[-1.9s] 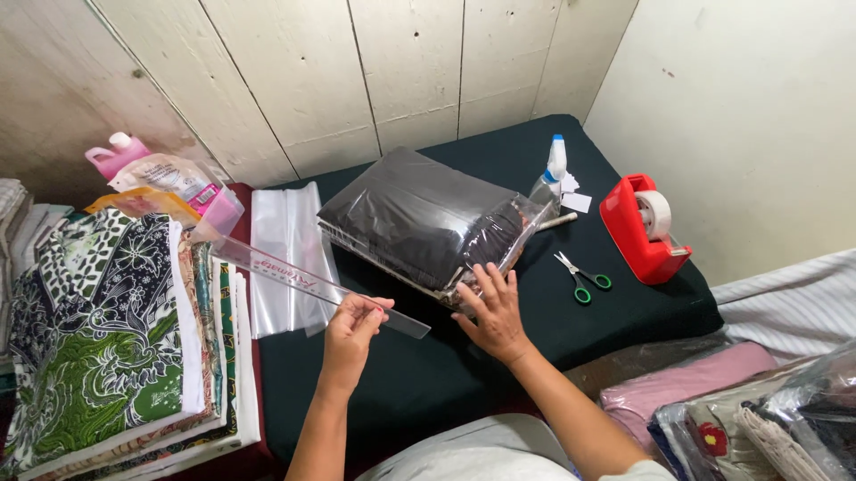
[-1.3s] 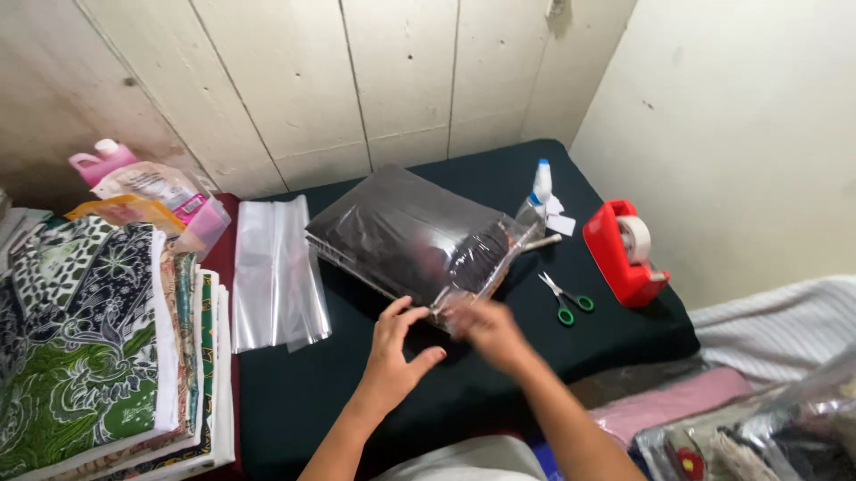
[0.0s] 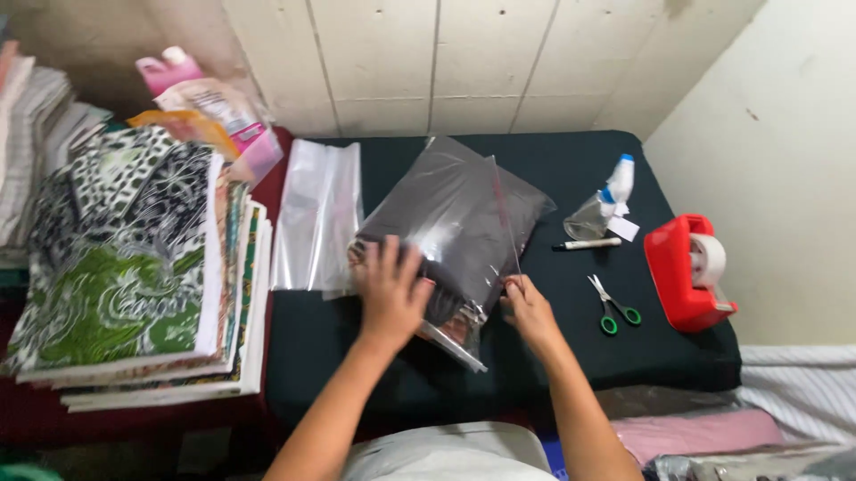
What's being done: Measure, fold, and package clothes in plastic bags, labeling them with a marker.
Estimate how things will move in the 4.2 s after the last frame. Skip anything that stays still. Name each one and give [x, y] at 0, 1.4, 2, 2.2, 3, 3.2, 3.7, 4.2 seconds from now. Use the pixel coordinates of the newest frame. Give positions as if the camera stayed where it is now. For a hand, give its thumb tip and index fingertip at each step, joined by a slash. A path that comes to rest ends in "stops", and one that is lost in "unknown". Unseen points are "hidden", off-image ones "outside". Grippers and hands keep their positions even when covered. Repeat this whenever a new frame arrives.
clear plastic ruler: [506, 227] [514, 297] [484, 324] [506, 302] [484, 286] [487, 283] [464, 300] [451, 311]
left hand: [428, 283]/[415, 249] [458, 353]/[459, 345] [463, 345]/[444, 346] [458, 344]/[441, 325] [463, 348]/[448, 331] [459, 347]/[444, 338] [454, 342]/[443, 339] [449, 332]/[449, 319]
right hand: [510, 286]/[502, 285] [470, 337]/[470, 327] [459, 344]/[461, 333] [466, 338]/[464, 335] [461, 336]/[459, 337] [462, 333]/[458, 335] [454, 340]/[457, 334] [462, 349]/[463, 337]

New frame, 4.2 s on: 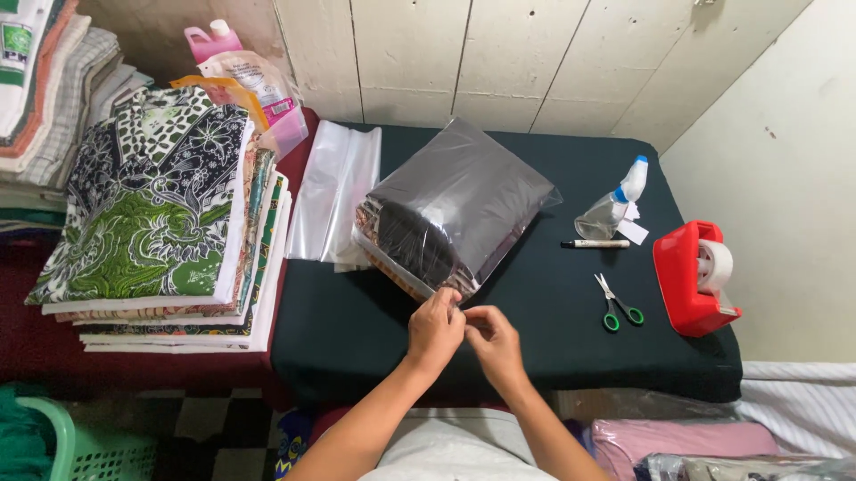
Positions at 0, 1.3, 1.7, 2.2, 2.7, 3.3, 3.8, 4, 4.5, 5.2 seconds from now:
clear plastic ruler: [456, 289] [481, 267] [484, 259] [487, 245] [480, 234] [477, 230] [465, 228] stops
left hand: [453, 307]/[454, 295] [469, 296]/[466, 287] [473, 292]/[467, 287] [473, 286]/[467, 283] [471, 281]/[464, 281] [470, 275]/[462, 275] [464, 279]/[454, 280] stops
right hand: [465, 327]/[466, 316] [466, 316]/[462, 308] [463, 313]/[465, 308] [466, 310]/[465, 307] [466, 305]/[473, 307] [521, 291]/[530, 292] [716, 294]/[720, 301] [708, 294]/[701, 304] [723, 297]/[718, 300] [720, 314]/[716, 312]

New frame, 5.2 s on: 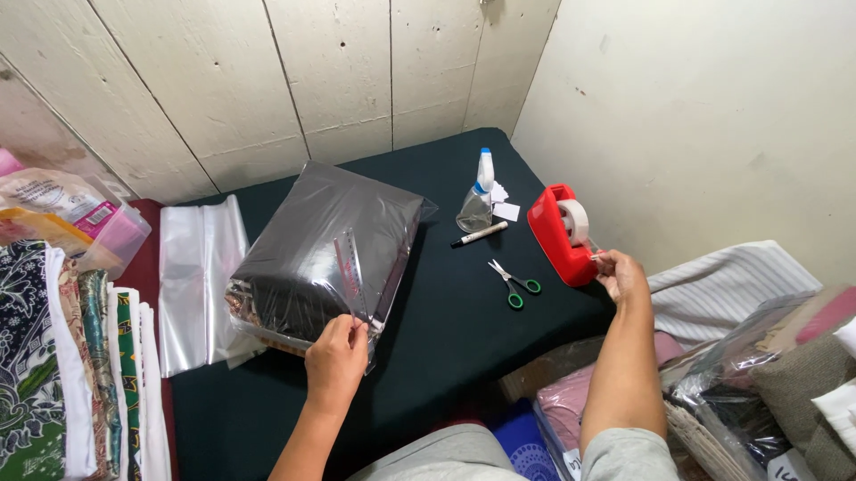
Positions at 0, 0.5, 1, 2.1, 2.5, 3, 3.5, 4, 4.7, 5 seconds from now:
right hand: [605, 253]/[601, 252] [597, 259]/[599, 259] [615, 261]/[616, 258] [380, 349]/[383, 335] [382, 340]/[395, 319] [384, 342]/[405, 324] [384, 339]/[407, 325] [391, 333]/[410, 326] [389, 334]/[405, 328] [382, 351]/[376, 346]

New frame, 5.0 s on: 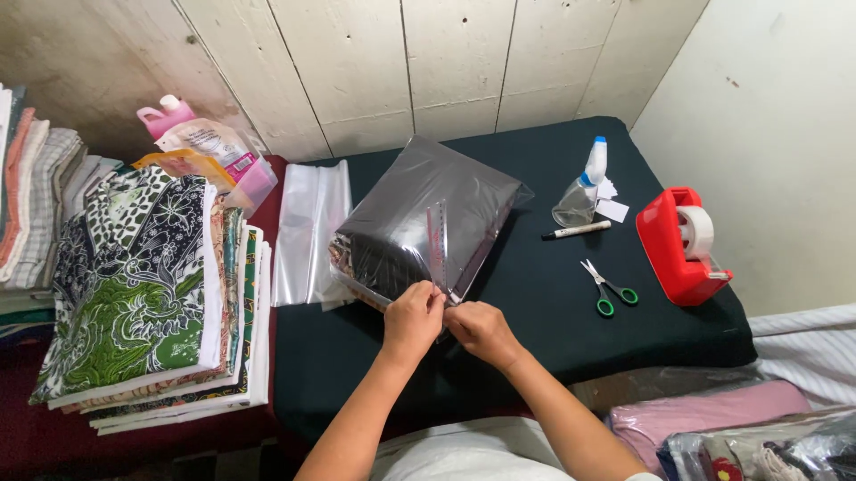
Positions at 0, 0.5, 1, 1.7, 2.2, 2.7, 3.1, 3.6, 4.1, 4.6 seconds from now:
clear plastic ruler: [437, 246] [428, 235] [319, 233] [338, 281] [475, 250] [449, 206] stops
plastic bag of folded clothes: [425, 227] [427, 228] [431, 228] [415, 230] [415, 230] [418, 236] [430, 261] [444, 284] [473, 295] [419, 262]
left hand: [443, 294]/[433, 295] [440, 281]/[431, 283] [374, 278]/[372, 277] [451, 325]/[447, 307] [346, 272]/[331, 256] [335, 217]/[351, 223] [350, 288]/[357, 280] [376, 309]/[377, 272] [397, 350]/[376, 285] [365, 267]/[357, 240]
right hand: [451, 324]/[447, 318] [448, 322]/[448, 318] [460, 315]/[469, 303] [468, 350]/[464, 340] [531, 287]/[548, 266] [479, 247]/[465, 252] [507, 262]/[488, 277] [539, 290]/[529, 288] [565, 288]/[552, 287] [496, 248]/[481, 233]

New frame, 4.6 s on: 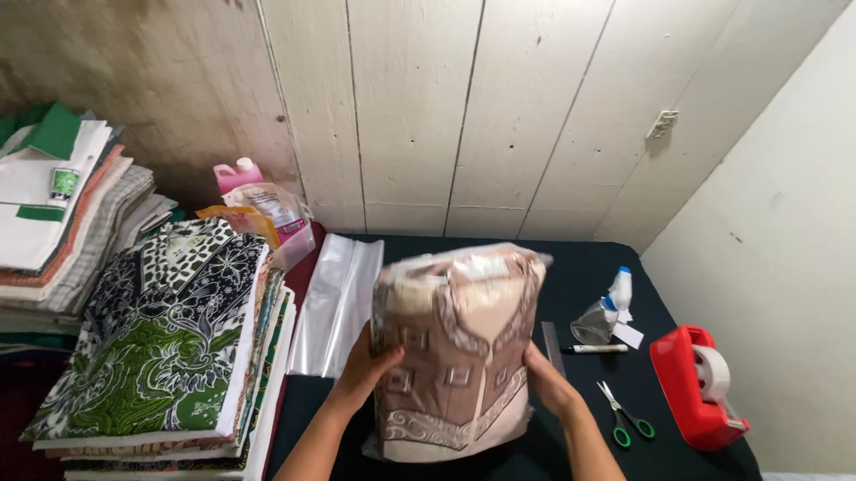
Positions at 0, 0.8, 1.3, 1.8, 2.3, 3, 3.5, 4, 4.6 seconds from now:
left hand: [401, 351]/[392, 316] [440, 282]/[425, 257] [440, 287]/[425, 260] [444, 377]/[427, 340] [472, 472]/[476, 432] [463, 473]/[468, 436] [445, 391]/[430, 350] [442, 308]/[440, 284] [427, 343]/[408, 314]
right hand: [531, 355]/[511, 332] [466, 306]/[486, 275] [463, 314]/[471, 285] [498, 393]/[500, 357] [497, 449]/[498, 409] [533, 459]/[539, 429] [482, 388]/[493, 354] [442, 335]/[449, 303] [470, 412]/[477, 373]

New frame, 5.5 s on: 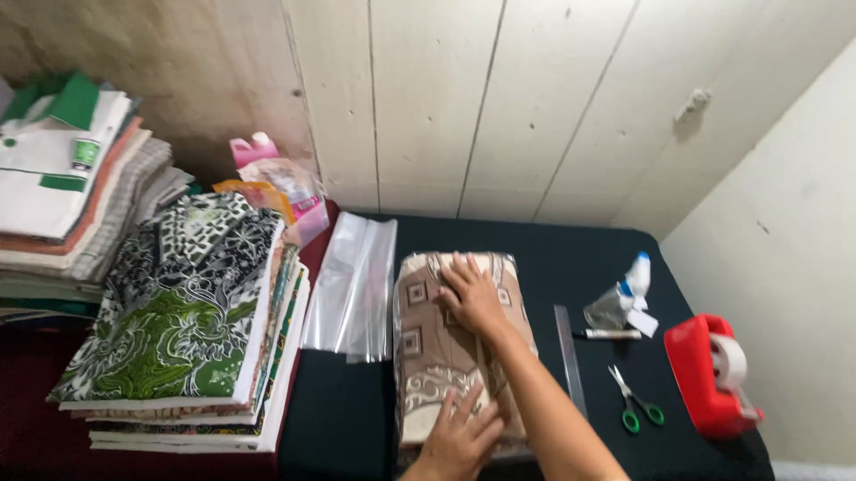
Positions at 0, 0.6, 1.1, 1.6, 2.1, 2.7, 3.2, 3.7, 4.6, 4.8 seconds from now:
clear plastic ruler: [571, 367] [585, 355] [633, 362] [475, 390] [448, 374] [490, 378] [475, 384] [476, 379] [456, 366] [456, 365]
plastic bag of folded clothes: [463, 354] [463, 354] [463, 354] [460, 340] [463, 335] [472, 318] [469, 320] [469, 316] [480, 310] [479, 310]
left hand: [494, 447]/[499, 424] [494, 432]/[511, 406] [416, 416]/[389, 393] [405, 416]/[400, 421] [420, 427]/[419, 429] [428, 433]/[413, 429] [421, 429]/[405, 432] [416, 428]/[408, 439] [442, 426]/[442, 422] [442, 419]/[441, 421]
right hand: [443, 294]/[445, 268] [585, 401]/[602, 375] [590, 389]/[595, 376] [445, 397]/[440, 395] [434, 387]/[432, 383] [461, 396]/[458, 393] [446, 402]/[446, 401] [450, 393]/[449, 390] [442, 383]/[440, 378] [441, 384]/[439, 381]

